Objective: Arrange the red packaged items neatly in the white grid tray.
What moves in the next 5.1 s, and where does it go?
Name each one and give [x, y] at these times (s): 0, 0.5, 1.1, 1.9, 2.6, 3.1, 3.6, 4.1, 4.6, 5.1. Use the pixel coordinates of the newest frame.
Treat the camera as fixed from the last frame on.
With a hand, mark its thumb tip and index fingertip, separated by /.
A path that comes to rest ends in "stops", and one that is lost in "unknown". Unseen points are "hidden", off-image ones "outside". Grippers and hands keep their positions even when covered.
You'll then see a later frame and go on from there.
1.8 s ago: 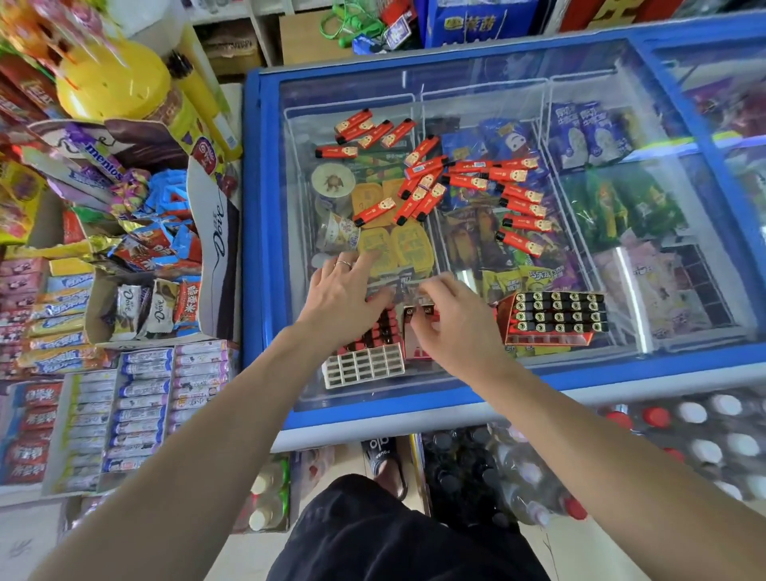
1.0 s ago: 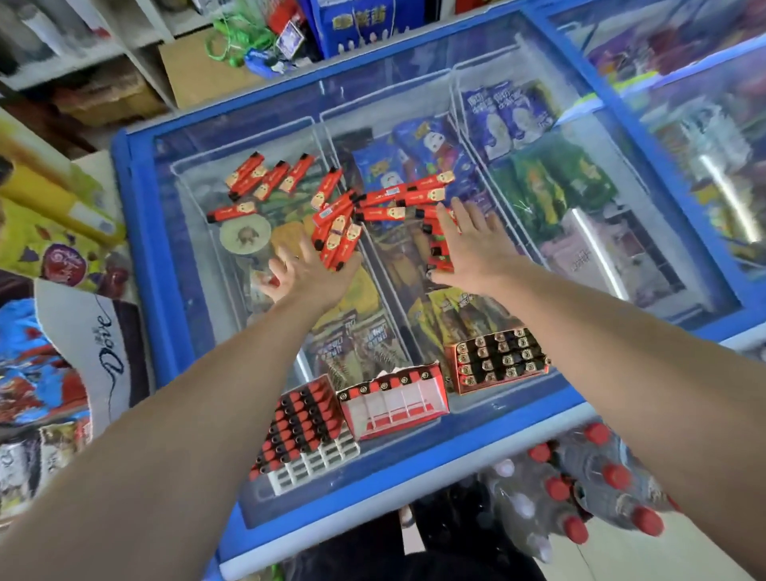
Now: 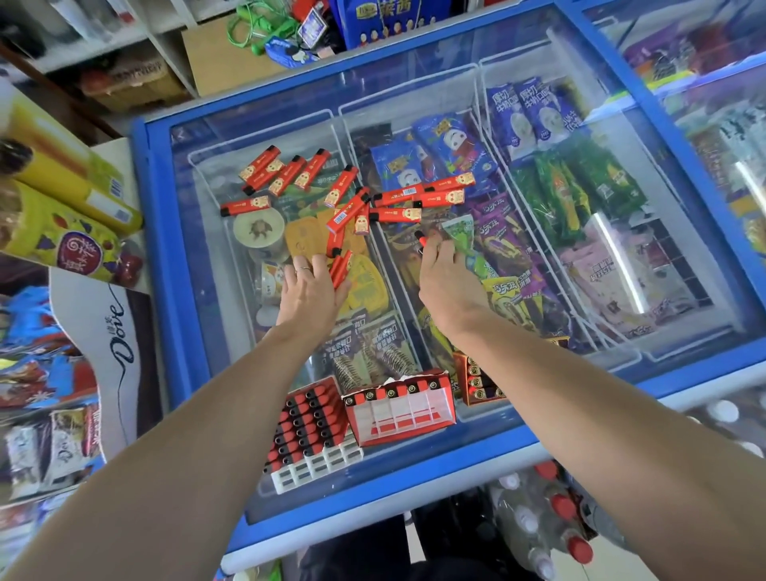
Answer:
bunch of red lighters: [424, 243] [409, 269] [286, 391] [272, 442] [238, 462] [207, 523] [241, 542] [240, 553] [253, 535] [260, 514]
small bunch of red lighters: [339, 267] [314, 270] [247, 376] [225, 476] [203, 514] [202, 521] [199, 509] [211, 504] [208, 494] [185, 516]
left hand: [346, 278]/[317, 265] [320, 282]/[308, 279] [273, 363]/[280, 364] [252, 455]/[256, 442] [247, 506]/[232, 510] [239, 516]/[235, 511] [241, 488]/[230, 500] [260, 494]/[251, 491] [252, 475]/[235, 496] [240, 495]/[225, 506]
right hand: [434, 293]/[439, 234] [400, 267]/[400, 263] [285, 367]/[281, 357] [267, 421]/[280, 394] [258, 441]/[263, 431] [255, 497]/[255, 482] [290, 494]/[274, 496] [300, 496]/[276, 497] [299, 500]/[288, 492] [272, 486]/[283, 486]

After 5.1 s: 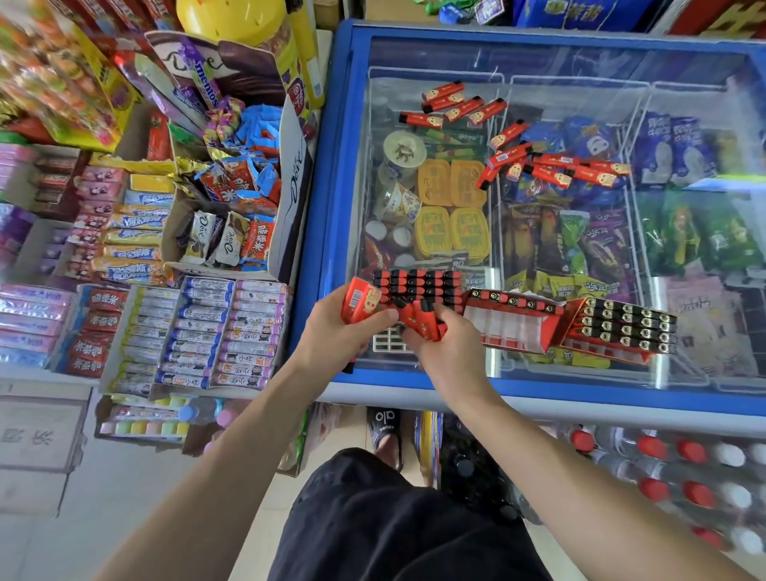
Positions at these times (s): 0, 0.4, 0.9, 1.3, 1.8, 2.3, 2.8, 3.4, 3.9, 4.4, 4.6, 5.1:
bunch of red lighters: [423, 320] [435, 338] [435, 324] [432, 310] [432, 309] [407, 330] [412, 339] [410, 342] [452, 334] [455, 334] [433, 337] [445, 343]
small bunch of red lighters: [360, 302] [358, 294] [371, 296] [375, 297] [365, 304] [356, 311] [356, 313] [360, 311] stops
left hand: [393, 312]/[377, 316] [384, 306]/[372, 302] [404, 307]/[388, 306] [408, 319]/[398, 307] [390, 318]/[376, 317] [387, 317]/[368, 327] [386, 316]/[370, 325] [395, 319]/[377, 324] [399, 318]/[378, 316] stops
right hand: [401, 326]/[410, 329] [417, 319]/[413, 330] [408, 330]/[411, 323] [418, 315]/[408, 291] [417, 317]/[406, 292] [403, 330]/[400, 309] [416, 334]/[408, 324] [411, 339]/[408, 330] [451, 313]/[444, 297] [440, 332]/[439, 321] [431, 339]/[430, 328] [430, 338]/[431, 324]

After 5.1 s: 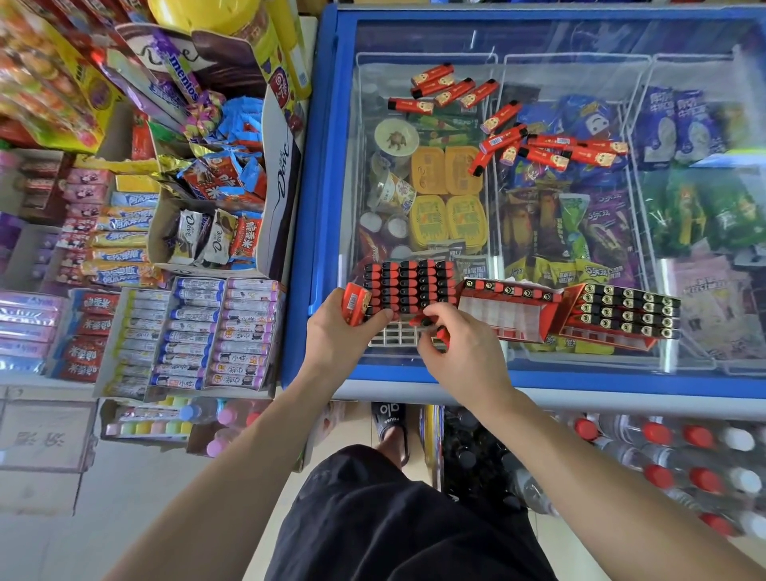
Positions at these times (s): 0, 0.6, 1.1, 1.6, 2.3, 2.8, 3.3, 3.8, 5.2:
small bunch of red lighters: [356, 304] [355, 303] [358, 296] [425, 311] [375, 294] [383, 291] [395, 304] [391, 315] [409, 307]
red lighter: hidden hidden hidden [455, 318] [438, 322] [427, 311] hidden hidden hidden
red lighter: hidden hidden hidden hidden hidden hidden [417, 319] [450, 317] hidden
left hand: [389, 308]/[366, 313] [390, 308]/[365, 312] [393, 299]/[365, 306] [456, 338]/[438, 314] [399, 307]/[385, 299] [404, 276]/[397, 305] [388, 251]/[418, 307] [400, 261]/[406, 301] [423, 308]/[418, 304]
right hand: [424, 331]/[425, 317] [415, 329]/[417, 308] [427, 318]/[424, 307] [466, 300]/[472, 294] [441, 328]/[438, 316] [439, 322]/[432, 306] [440, 322]/[443, 309] [453, 319]/[441, 287] [470, 305]/[458, 312]

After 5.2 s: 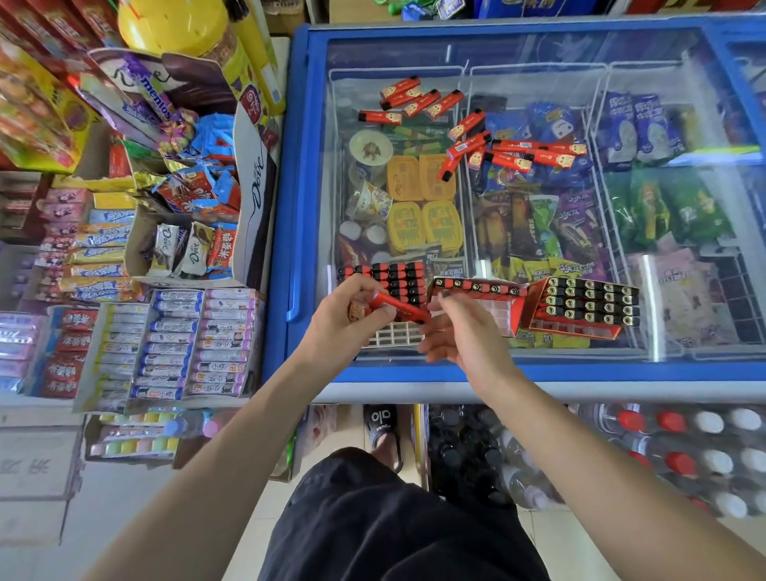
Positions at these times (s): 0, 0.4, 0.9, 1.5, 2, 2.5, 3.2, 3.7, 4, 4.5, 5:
small bunch of red lighters: [377, 305] [375, 327] hidden hidden hidden hidden hidden hidden hidden hidden hidden
red lighter: [402, 308] [414, 322] [413, 323] [413, 323] hidden hidden hidden hidden hidden hidden hidden
red lighter: hidden hidden hidden [387, 336] [395, 327] [399, 331] [401, 322] hidden hidden hidden hidden
bunch of red lighters: [531, 155] [531, 155] [531, 155] [531, 155] [531, 155] [531, 155] [531, 155] [531, 155] [531, 155] [520, 155] [514, 148]
small bunch of red lighters: [464, 143] [464, 143] [464, 143] [464, 143] [464, 143] [464, 143] [464, 143] [464, 143] [464, 143] [471, 140] [463, 127]
left hand: [391, 306]/[386, 302] [412, 338]/[406, 320] [374, 335]/[383, 335] [379, 326]/[379, 321] [376, 348]/[368, 333] [383, 335]/[374, 295] [383, 336]/[374, 272] [430, 210]/[422, 170] [466, 171]/[453, 134] [452, 164]/[448, 133] [454, 132]/[444, 120]
right hand: [437, 302]/[428, 309] [439, 318]/[435, 304] [431, 332]/[425, 321] [431, 334]/[423, 328] [416, 322]/[415, 299] [416, 338]/[408, 324] [416, 331]/[413, 333] [471, 234]/[474, 212] [521, 205]/[549, 148] [540, 177]/[552, 144] [534, 150]/[541, 131]

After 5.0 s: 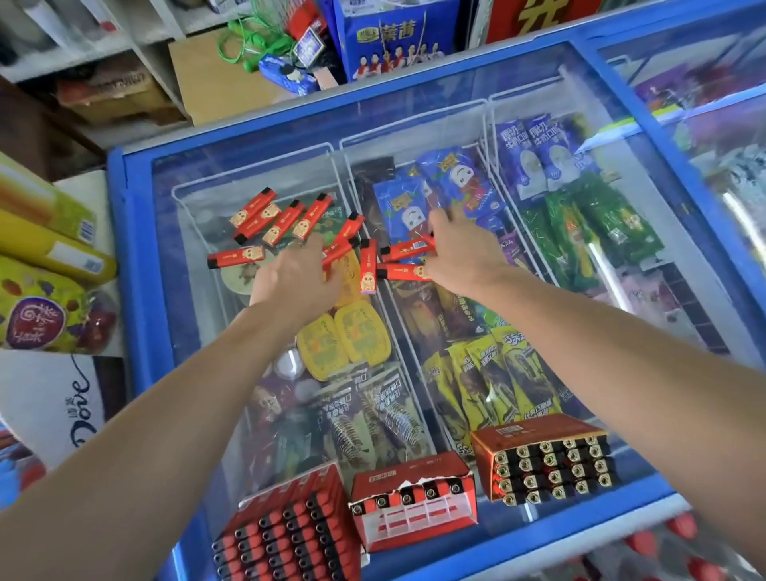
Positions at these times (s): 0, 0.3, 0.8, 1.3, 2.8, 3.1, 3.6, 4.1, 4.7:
bunch of red lighters: [409, 256] [404, 265] [428, 312] [348, 419] outside outside outside outside outside
small bunch of red lighters: [341, 246] [364, 240] [365, 297] [246, 436] outside outside outside outside outside
left hand: [330, 262]/[315, 245] [386, 262]/[336, 225] [354, 326]/[337, 324] [291, 446]/[282, 463] outside outside outside outside outside
right hand: [434, 253]/[435, 226] [401, 274]/[414, 249] [409, 317]/[414, 294] [316, 414]/[327, 403] outside outside outside outside outside

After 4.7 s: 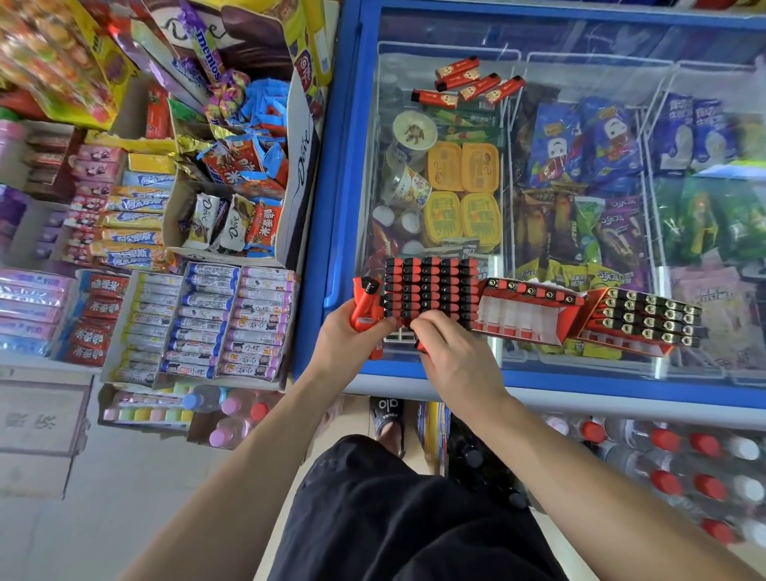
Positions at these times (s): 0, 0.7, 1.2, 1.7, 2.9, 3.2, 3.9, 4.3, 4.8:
bunch of red lighters: [421, 335] [462, 341] [470, 338] [460, 328] [456, 349] [414, 348] [395, 334] hidden hidden
small bunch of red lighters: [367, 308] [362, 311] [405, 321] [367, 309] [363, 313] [353, 315] [351, 313] [372, 308] [387, 309]
left hand: [394, 318]/[386, 321] [386, 318]/[376, 328] [435, 339]/[421, 337] [391, 325]/[378, 324] [388, 324]/[376, 330] [378, 325]/[365, 335] [378, 319]/[367, 329] [403, 310]/[392, 327] [428, 325]/[403, 339]
right hand: [432, 345]/[420, 329] [455, 309]/[456, 288] [464, 310]/[463, 294] [450, 332]/[441, 315] [451, 339]/[444, 322] [421, 356]/[419, 349] [413, 358]/[401, 346] [420, 319]/[410, 301] [449, 313]/[454, 306]

